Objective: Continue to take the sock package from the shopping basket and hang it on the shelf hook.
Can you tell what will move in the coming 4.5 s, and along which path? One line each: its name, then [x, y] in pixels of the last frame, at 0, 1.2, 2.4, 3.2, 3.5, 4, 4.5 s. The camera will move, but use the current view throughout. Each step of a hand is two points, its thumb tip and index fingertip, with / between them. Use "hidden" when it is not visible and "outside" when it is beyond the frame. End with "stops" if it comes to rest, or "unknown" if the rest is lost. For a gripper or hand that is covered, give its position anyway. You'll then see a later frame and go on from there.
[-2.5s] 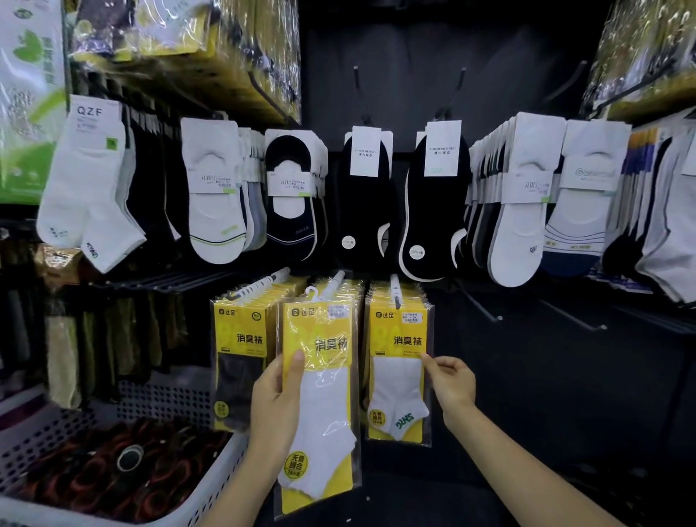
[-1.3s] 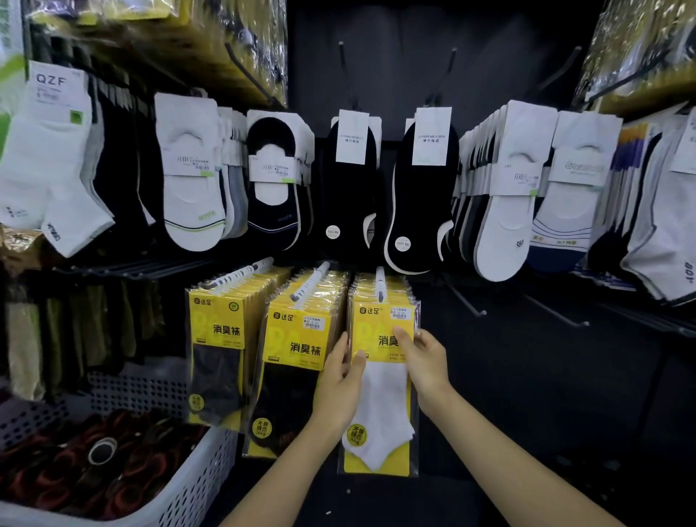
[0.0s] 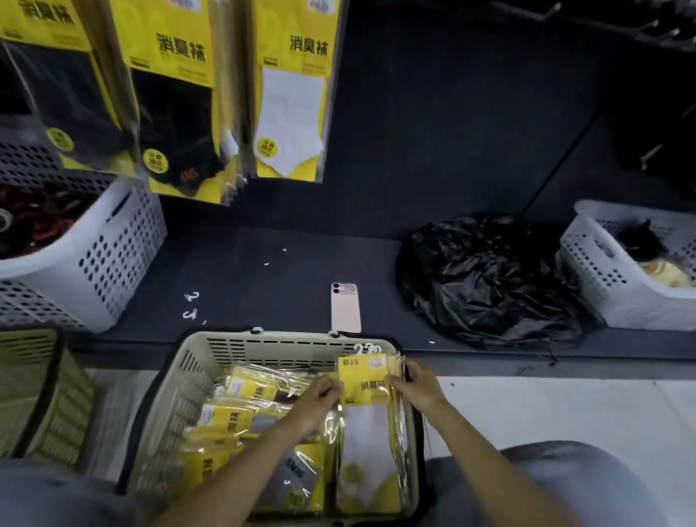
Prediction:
plain white sock pack: [368, 435] [286, 375] [311, 130] [296, 92] [297, 54] hidden hidden
white sock pack with green logo: hidden hidden [152, 102] [161, 91] [209, 119] [299, 138] [291, 111]
white sock pack with green logo: hidden hidden hidden hidden hidden [216, 150] [168, 131]
left hand: [343, 387]/[344, 386] [275, 357]/[274, 332] outside/[74, 53] outside/[105, 42] [175, 5]/[205, 18] [148, 5]/[199, 76] outside/[79, 53]
right hand: [386, 382]/[396, 369] [289, 345]/[295, 321] [336, 32]/[343, 34] [321, 43]/[345, 54] [275, 38]/[270, 46] [339, 33]/[331, 35] [312, 15]/[307, 13]

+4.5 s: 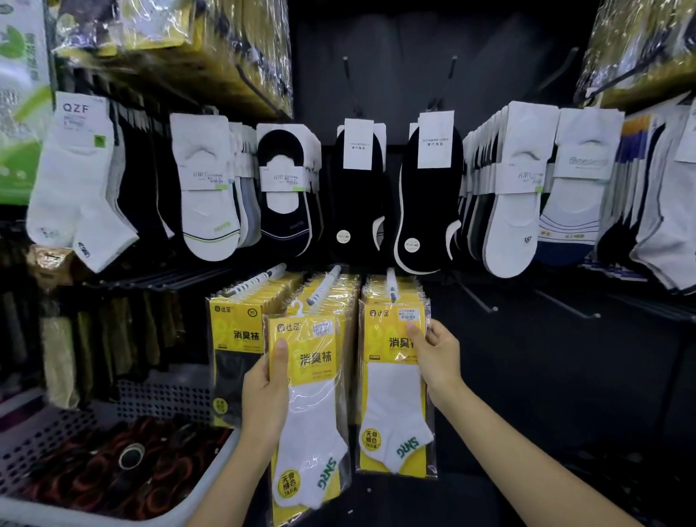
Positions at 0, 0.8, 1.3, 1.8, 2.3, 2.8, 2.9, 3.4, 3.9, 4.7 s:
white sock pack with green logo: [396, 389] [409, 356] hidden hidden hidden hidden hidden hidden hidden hidden
white sock pack with green logo: [309, 416] [369, 434] [405, 396] [394, 379] [389, 345] stops
left hand: [283, 340]/[273, 380] [354, 358]/[375, 364] [377, 355]/[374, 334] [369, 348]/[361, 330] [370, 435]/[373, 411] outside outside outside outside outside
right hand: [408, 323]/[404, 321] [396, 350]/[386, 346] [424, 319]/[417, 322] [406, 314]/[413, 324] [432, 449]/[438, 432] outside outside outside outside outside

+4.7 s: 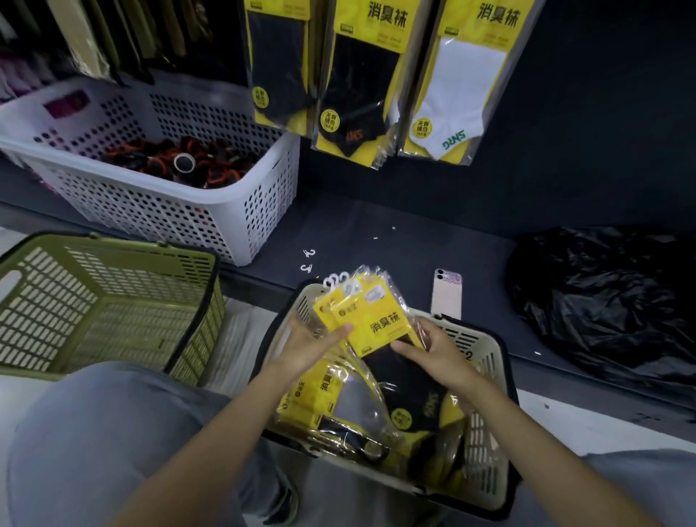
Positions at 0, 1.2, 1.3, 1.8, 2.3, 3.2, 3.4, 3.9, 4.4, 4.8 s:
black sock pack with olive logo: [389, 353] [505, 135] [513, 112] [500, 102] [482, 79] outside hidden hidden hidden hidden
grey sock pack with black logo: hidden hidden hidden [385, 85] [378, 70] [444, 109] [474, 112] [464, 93] [470, 67] [470, 67]
plain grey sock pack: hidden hidden hidden hidden hidden hidden [400, 70] [371, 44] [440, 64] [550, 122]
left hand: [355, 327]/[316, 305] [505, 69]/[481, 48] [514, 30]/[483, 19] outside/[372, 2] outside/[342, 4] outside/[453, 0] outside/[367, 20] outside outside/[415, 15] outside/[553, 10]
right hand: [390, 344]/[394, 327] [539, 64]/[542, 52] [558, 24]/[551, 24] [552, 12]/[539, 11] [523, 1]/[511, 14] [502, 13]/[492, 26] [547, 3]/[533, 22] outside/[508, 19] [551, 32]/[534, 46] [612, 44]/[601, 42]

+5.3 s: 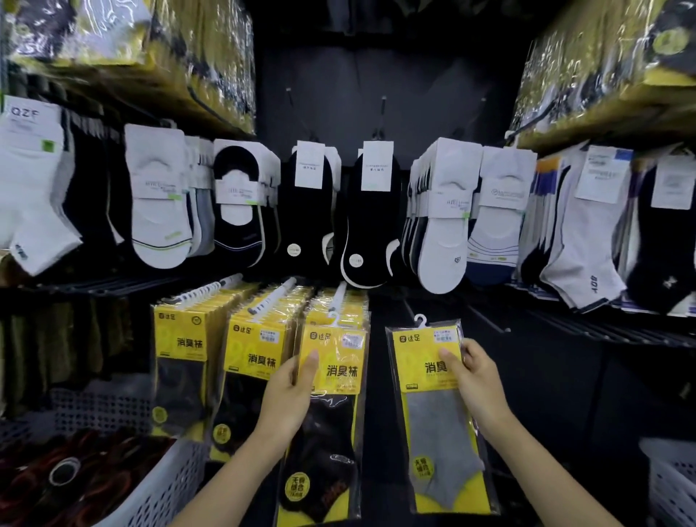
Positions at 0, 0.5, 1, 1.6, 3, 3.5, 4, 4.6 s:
plain grey sock pack: [440, 418] [411, 395] [413, 340] hidden hidden hidden hidden hidden
black sock pack with red logo: [324, 424] [327, 425] [391, 448] [429, 414] [399, 400] stops
left hand: [314, 347]/[319, 372] [322, 346]/[326, 364] [381, 370]/[393, 372] [396, 371]/[385, 356] outside outside outside outside/[348, 504]
right hand: [441, 349]/[438, 347] [432, 357]/[429, 366] [418, 368]/[410, 367] [435, 344]/[429, 346] outside outside outside [386, 521]/[391, 496]

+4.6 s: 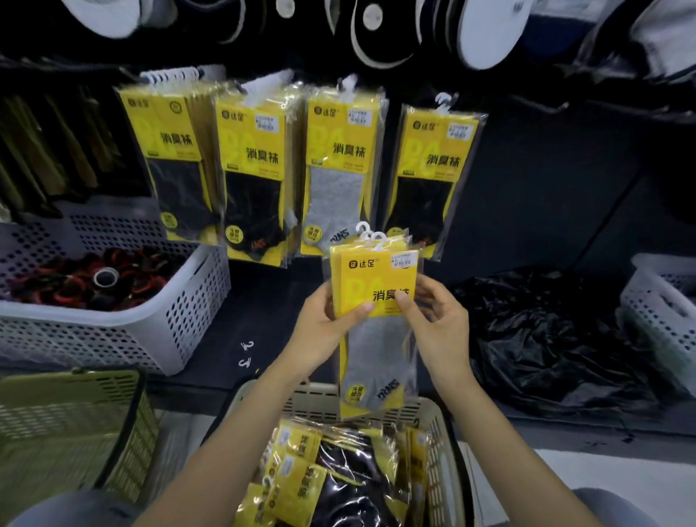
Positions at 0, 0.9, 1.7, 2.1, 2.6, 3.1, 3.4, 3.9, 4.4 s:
grey sock pack with black logo: [375, 329] [481, 158] [444, 100] [466, 25] [466, 25] hidden hidden hidden hidden
black sock pack with small emblem: hidden [346, 214] [342, 225] [361, 244] [443, 223] [435, 204] [426, 180] [441, 115] hidden
plain white sock pack: hidden hidden hidden [331, 173] [342, 230] [339, 226] [349, 228] [411, 238] [433, 218]
left hand: [371, 306]/[362, 281] [326, 141]/[329, 146] [326, 157]/[330, 151] [368, 175]/[356, 166] [321, 142]/[338, 151] [318, 133]/[337, 140] [332, 139]/[347, 146] [420, 157]/[427, 160] [413, 151]/[404, 144]
right hand: [398, 293]/[403, 274] [476, 150]/[470, 147] [430, 164]/[429, 163] [399, 183]/[404, 175] [484, 152]/[486, 149] [461, 135]/[465, 130] [465, 161]/[478, 164] [453, 165]/[445, 167] [456, 136]/[458, 140]

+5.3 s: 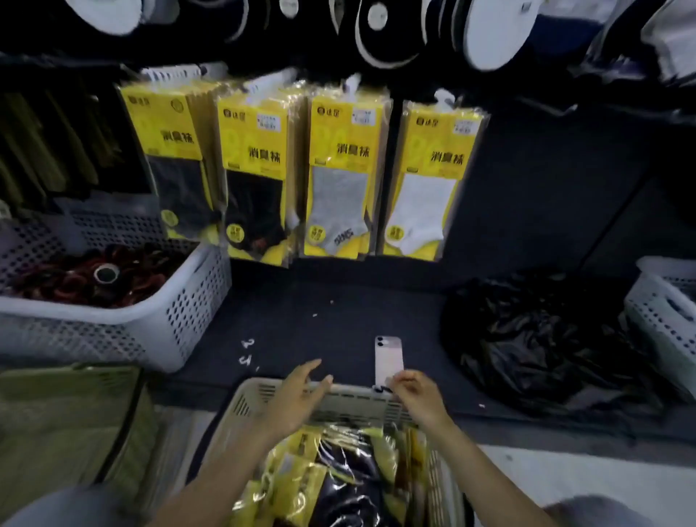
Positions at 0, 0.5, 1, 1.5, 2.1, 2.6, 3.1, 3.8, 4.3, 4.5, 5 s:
black sock pack with red logo: [337, 498] [336, 511] [329, 473] [303, 406] [341, 421] [388, 304] [465, 197] [457, 140] [506, 10] stops
black sock pack with red logo: hidden hidden hidden hidden hidden [330, 278] [361, 243] [349, 212] [366, 226] [382, 237] [454, 222]
black sock pack with olive logo: hidden hidden hidden hidden hidden hidden hidden hidden hidden [354, 149] [356, 217]
left hand: [330, 374]/[323, 357] [303, 491]/[268, 451] [296, 459]/[280, 438] [302, 378]/[299, 368] [336, 409]/[337, 387] [376, 283]/[363, 261] [355, 167]/[344, 202] [334, 128]/[313, 170] [361, 146]/[371, 162] [388, 155]/[384, 158] [342, 134]/[347, 175]
right hand: [388, 382]/[393, 383] [355, 494]/[373, 434] [350, 478]/[358, 449] [342, 427]/[346, 400] [353, 396]/[353, 379] [395, 272]/[408, 254] [467, 189]/[462, 186] [457, 145]/[458, 147] [427, 163]/[425, 164] [415, 170]/[413, 166] [493, 155]/[489, 150]

